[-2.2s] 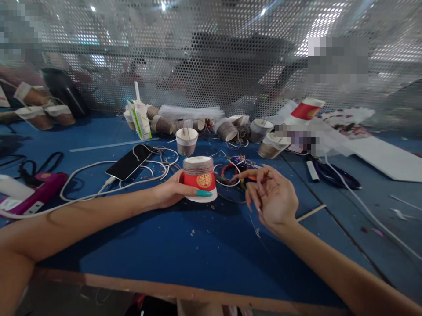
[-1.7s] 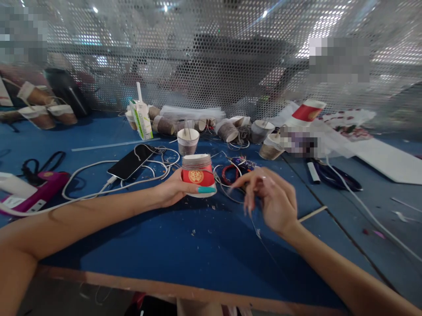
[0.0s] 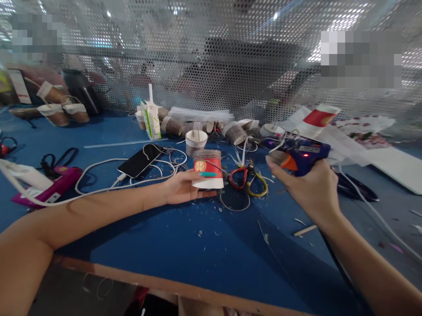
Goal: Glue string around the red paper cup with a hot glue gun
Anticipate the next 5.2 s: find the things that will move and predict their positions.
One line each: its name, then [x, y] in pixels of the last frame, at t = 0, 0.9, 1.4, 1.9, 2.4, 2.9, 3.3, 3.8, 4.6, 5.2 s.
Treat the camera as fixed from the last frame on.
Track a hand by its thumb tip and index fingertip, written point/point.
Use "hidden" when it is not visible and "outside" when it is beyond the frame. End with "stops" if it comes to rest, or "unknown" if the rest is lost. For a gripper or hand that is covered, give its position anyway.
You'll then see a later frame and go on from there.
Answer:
red paper cup wrapped with string: [208, 170] [209, 175] [208, 175] [208, 174] [208, 174] [207, 174] [206, 174] [208, 172] [213, 178] [214, 181]
blue hot glue gun: hidden [271, 174] [271, 174] [271, 173] [271, 171] [272, 171] [272, 170] [263, 170] stops
left hand: [203, 175]/[215, 169] [211, 182]/[216, 174] [212, 188]/[217, 172] [210, 187]/[216, 171] [210, 188]/[215, 171] [211, 187]/[216, 173] [210, 187]/[215, 171] [212, 186]/[211, 166] [213, 192]/[221, 177] [217, 194]/[217, 173]

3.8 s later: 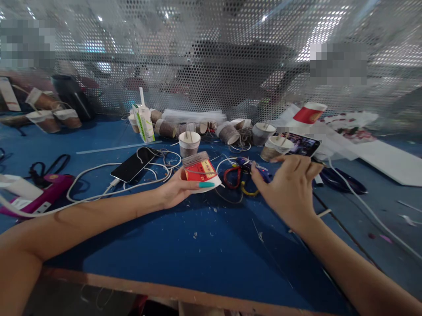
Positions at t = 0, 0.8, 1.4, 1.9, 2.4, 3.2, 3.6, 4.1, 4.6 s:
red paper cup wrapped with string: [200, 173] [205, 179] [206, 181] [207, 182] [206, 185] [203, 181] [207, 181] [207, 181] [203, 179]
left hand: [204, 186]/[204, 166] [205, 192]/[214, 177] [209, 194]/[210, 173] [210, 196]/[209, 174] [216, 204]/[216, 179] [219, 199]/[212, 176] [218, 199]/[205, 177] [217, 199]/[208, 175] [214, 192]/[208, 172]
right hand: [250, 168]/[266, 163] [259, 175]/[251, 180] [243, 194]/[245, 199] [268, 170]/[261, 179] [252, 192]/[243, 204] unknown

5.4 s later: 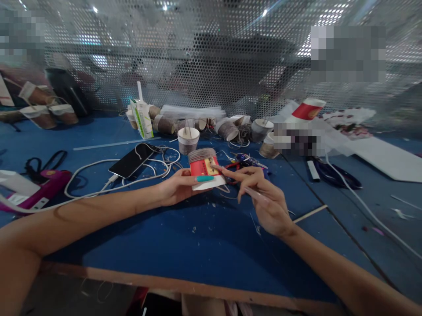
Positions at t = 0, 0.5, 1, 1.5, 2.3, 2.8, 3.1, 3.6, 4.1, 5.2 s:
red paper cup wrapped with string: [205, 169] [202, 169] [203, 170] [205, 173] [184, 160] [195, 165] [198, 167] [201, 164] [200, 164] [202, 171]
blue hot glue gun: [252, 163] [252, 163] [252, 163] [252, 163] [252, 163] [252, 163] [252, 163] [252, 163] [265, 166] [254, 169]
small white cord loop: [223, 180] [223, 180] [223, 180] [225, 184] [265, 155] [259, 181] [183, 98] stops
left hand: [205, 180]/[211, 172] [203, 179]/[207, 168] [197, 181]/[210, 168] [197, 183]/[212, 172] [173, 160]/[207, 160] [176, 173]/[211, 168] [178, 175]/[212, 171] [198, 169]/[209, 166] [196, 170]/[209, 166] [210, 184]/[210, 169]
right hand: [247, 187]/[243, 198] [258, 183]/[247, 189] [242, 166]/[259, 164] [228, 172]/[227, 171] [273, 149]/[276, 155] [242, 160]/[247, 157] [237, 117]/[245, 108] [248, 172]/[268, 165] [256, 168]/[264, 176] [236, 175]/[260, 171]

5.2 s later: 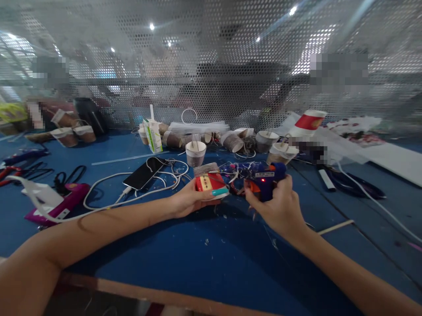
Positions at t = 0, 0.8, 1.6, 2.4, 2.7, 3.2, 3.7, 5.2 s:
blue hot glue gun: [260, 176] [261, 177] [265, 177] [266, 176] [269, 174] [261, 174] stops
left hand: [220, 194]/[218, 180] [217, 193]/[216, 177] [211, 194]/[215, 177] [212, 193]/[216, 175] [210, 192]/[214, 172] [216, 191]/[216, 180] [219, 198]/[224, 184] [228, 199]/[214, 182]
right hand: [244, 186]/[268, 181] [247, 184]/[272, 182] [250, 184]/[274, 182] [251, 184]/[274, 181] [254, 183]/[278, 178] [262, 175]/[271, 176] [257, 194]/[254, 203] [267, 202]/[255, 217]

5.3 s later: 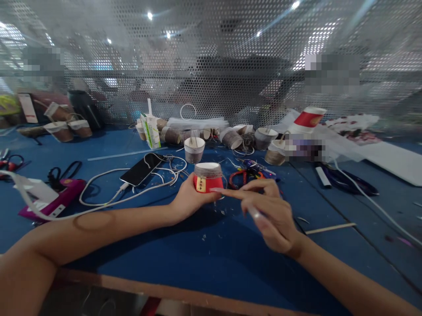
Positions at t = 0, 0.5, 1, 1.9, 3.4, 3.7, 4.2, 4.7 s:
blue hot glue gun: [260, 171] [260, 171] [260, 171] [260, 171] [263, 172] [269, 170] [269, 171] [261, 174]
left hand: [225, 196]/[210, 178] [225, 194]/[207, 176] [224, 191]/[211, 176] [223, 202]/[225, 185] [216, 197]/[218, 180] [216, 190]/[215, 178] [215, 187]/[213, 176] [217, 188]/[218, 178]
right hand: [249, 210]/[240, 218] [260, 196]/[240, 208] [258, 195]/[241, 210] [267, 184]/[259, 212] [255, 175]/[282, 165] [253, 173]/[285, 163] [252, 180]/[292, 176] [245, 184]/[274, 179]

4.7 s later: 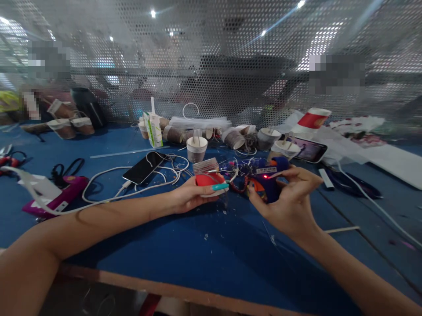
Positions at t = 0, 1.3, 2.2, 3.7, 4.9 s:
left hand: [220, 188]/[221, 178] [217, 188]/[217, 176] [214, 178]/[220, 178] [213, 185]/[224, 183] [222, 205]/[224, 182]
right hand: [248, 185]/[278, 180] [257, 181]/[282, 172] [271, 186]/[272, 178] [276, 169]/[273, 179] [271, 168]/[276, 180]

